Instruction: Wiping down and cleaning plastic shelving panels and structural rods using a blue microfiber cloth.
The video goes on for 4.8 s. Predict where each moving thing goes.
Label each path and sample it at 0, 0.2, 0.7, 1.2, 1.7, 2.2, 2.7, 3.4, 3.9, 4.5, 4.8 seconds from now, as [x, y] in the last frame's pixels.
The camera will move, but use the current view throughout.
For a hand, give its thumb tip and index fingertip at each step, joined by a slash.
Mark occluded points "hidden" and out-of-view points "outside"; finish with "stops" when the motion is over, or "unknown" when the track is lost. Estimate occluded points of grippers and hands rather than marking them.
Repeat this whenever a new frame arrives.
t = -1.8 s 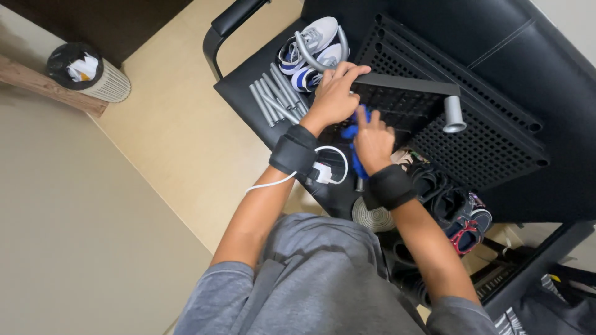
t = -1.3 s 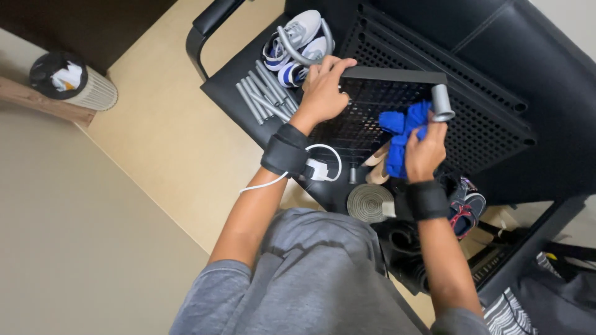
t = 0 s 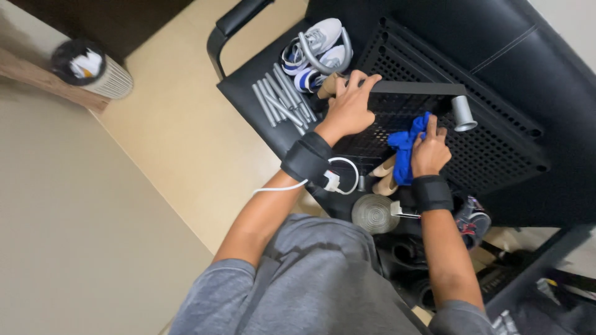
blue microfiber cloth: [406, 145] [395, 153] [399, 158] [402, 131] [387, 129] [379, 123] [374, 128] [357, 166] [375, 196] [516, 152] [458, 122]
black perforated panel with silver feet: [386, 119] [385, 121] [399, 119] [395, 118] [381, 117] [400, 121] [397, 114] [403, 110] [403, 114] [403, 125] [398, 129]
left hand: [364, 113]/[379, 77] [363, 114]/[381, 80] [367, 106]/[386, 75] [364, 104]/[383, 75] [359, 107]/[378, 77] [362, 103]/[381, 75] [360, 103]/[381, 76] [359, 107]/[383, 73] [374, 99]/[387, 72] [360, 115]/[386, 83] [361, 120]/[389, 89]
right hand: [421, 134]/[431, 114] [408, 132]/[414, 118] [411, 136]/[408, 124] [430, 116]/[436, 110] [407, 109]/[429, 93] [392, 107]/[399, 95] [357, 146]/[358, 124] [345, 167]/[349, 153] [373, 195]/[375, 188] [508, 166]/[559, 156] [450, 131]/[475, 105]

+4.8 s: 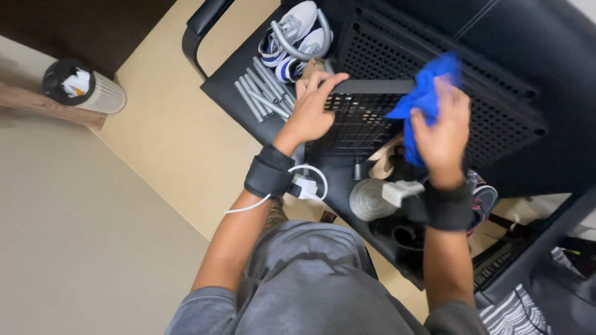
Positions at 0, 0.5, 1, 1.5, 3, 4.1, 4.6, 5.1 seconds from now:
blue microfiber cloth: [425, 100] [442, 109] [311, 106] [320, 127] [458, 188] [394, 206] [270, 77] outside
black perforated panel with silver feet: [363, 117] [370, 114] [370, 115] [390, 118] [372, 162] [328, 179] [232, 77] outside
left hand: [324, 113]/[346, 77] [336, 102]/[343, 76] [281, 77]/[326, 66] [322, 126]/[327, 119] [394, 185]/[407, 169] [280, 157]/[294, 125] [184, 67]/[193, 62] outside
right hand: [418, 111]/[439, 80] [463, 89]/[456, 86] [308, 138]/[314, 103] [325, 133]/[329, 125] [451, 171]/[452, 150] [389, 215]/[376, 183] [263, 78]/[260, 46] outside

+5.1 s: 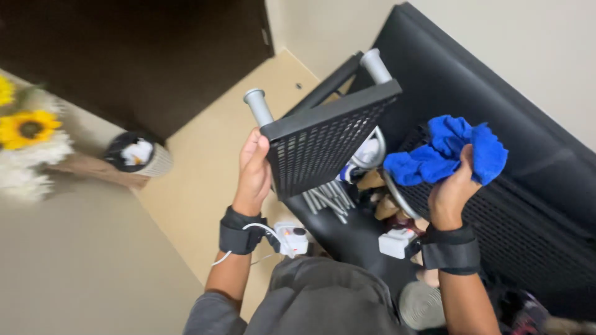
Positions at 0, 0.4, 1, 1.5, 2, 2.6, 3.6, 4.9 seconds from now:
blue microfiber cloth: [447, 152] [430, 162] [432, 182] [421, 182] [421, 196] [410, 179] [475, 300] outside
black perforated panel with silver feet: [324, 141] [303, 85] [326, 51] [334, 66] [325, 75] stops
black perforated shelf panel: [517, 223] [517, 223] [517, 223] [517, 223] [517, 223] [517, 223] [501, 225] [470, 298]
left hand: [263, 139]/[272, 134] [254, 86]/[262, 83] [293, 37]/[290, 45] [304, 47]/[307, 58] [278, 58]/[279, 52] [281, 97]/[268, 90] [416, 168]/[408, 150] outside/[520, 315]
right hand: [466, 148]/[475, 138] [444, 158]/[459, 150] [440, 177]/[458, 175] [424, 177]/[446, 178] [427, 194]/[446, 192] [415, 185]/[425, 174] [481, 315]/[491, 293] outside

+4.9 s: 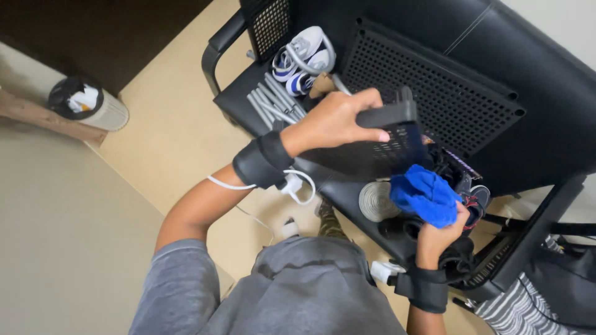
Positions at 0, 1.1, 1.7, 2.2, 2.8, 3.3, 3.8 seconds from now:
blue microfiber cloth: [425, 195] [386, 139] [317, 154] [370, 137] [317, 155] [325, 176] [324, 169]
black perforated shelf panel: [365, 144] [313, 198] [367, 151] [326, 173] [365, 150] [361, 150] [372, 144]
left hand: [386, 138]/[376, 114] [323, 162]/[294, 124] [316, 150]/[317, 141] [322, 159]/[308, 137] [313, 158]/[312, 142] [320, 152]/[314, 127] [325, 144]/[313, 120]
right hand: [437, 202]/[451, 200] [393, 126]/[409, 114] [301, 166]/[310, 130] [370, 128]/[375, 116] [304, 160]/[306, 135] [324, 187]/[320, 170] [324, 174]/[319, 165]

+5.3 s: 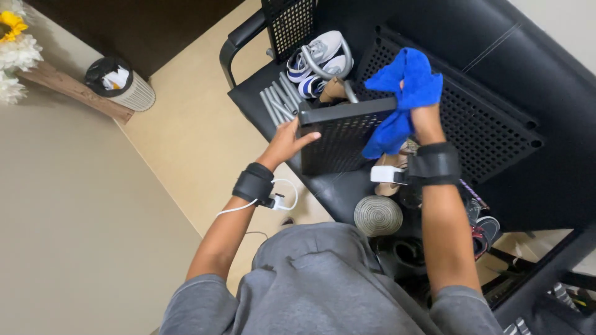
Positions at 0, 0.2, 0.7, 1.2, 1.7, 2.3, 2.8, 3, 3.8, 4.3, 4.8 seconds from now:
blue microfiber cloth: [404, 95] [387, 96] [381, 115] [346, 128] [397, 99] [494, 59] [470, 81] [422, 90] [322, 144] [394, 87] [326, 153]
black perforated shelf panel: [345, 135] [333, 135] [303, 135] [292, 144] [271, 141] [293, 137] [322, 139] [329, 150] [371, 136] [341, 137] [340, 115]
left hand: [318, 135]/[308, 114] [320, 125]/[286, 84] [309, 126]/[286, 123] [299, 144]/[274, 139] [162, 200]/[139, 194] [116, 201]/[113, 174] [221, 154]/[222, 151] [287, 149]/[284, 135] [331, 154]/[333, 140] [323, 132]/[313, 121] [317, 124]/[305, 107]
right hand: [404, 79]/[407, 70] [396, 73]/[400, 56] [393, 102]/[398, 81] [336, 122]/[334, 106] [392, 97]/[406, 79] [495, 59]/[479, 40] [458, 76]/[465, 58] [404, 102]/[413, 78] [311, 161]/[303, 131] [400, 81]/[416, 77] [335, 154]/[328, 138]

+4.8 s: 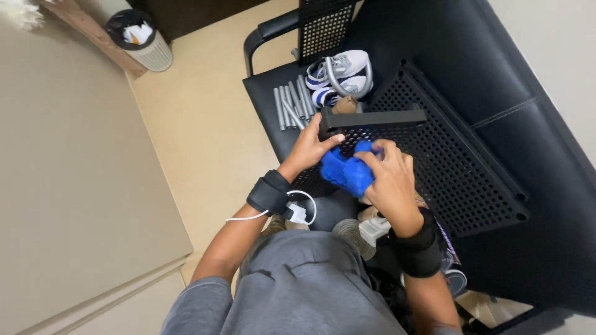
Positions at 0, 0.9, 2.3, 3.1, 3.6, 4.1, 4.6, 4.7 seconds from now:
blue microfiber cloth: [350, 169] [331, 164] [366, 154] [373, 162] [365, 167] [396, 204] [404, 205] [393, 216]
black perforated shelf panel: [368, 135] [365, 146] [332, 165] [325, 149] [321, 159] [335, 161] [335, 145] [327, 147]
left hand: [343, 138]/[335, 117] [330, 151]/[316, 125] [305, 131]/[303, 110] [371, 132]/[358, 114] [366, 137]/[350, 123] [366, 143]/[344, 132] [366, 136]/[342, 128] [362, 138]/[334, 130]
right hand: [358, 173]/[358, 156] [337, 176]/[333, 169] [389, 136]/[377, 140] [370, 152]/[383, 135] [371, 145]/[381, 136] [409, 199]/[421, 193] [410, 194]/[420, 193] [394, 207]/[404, 206]

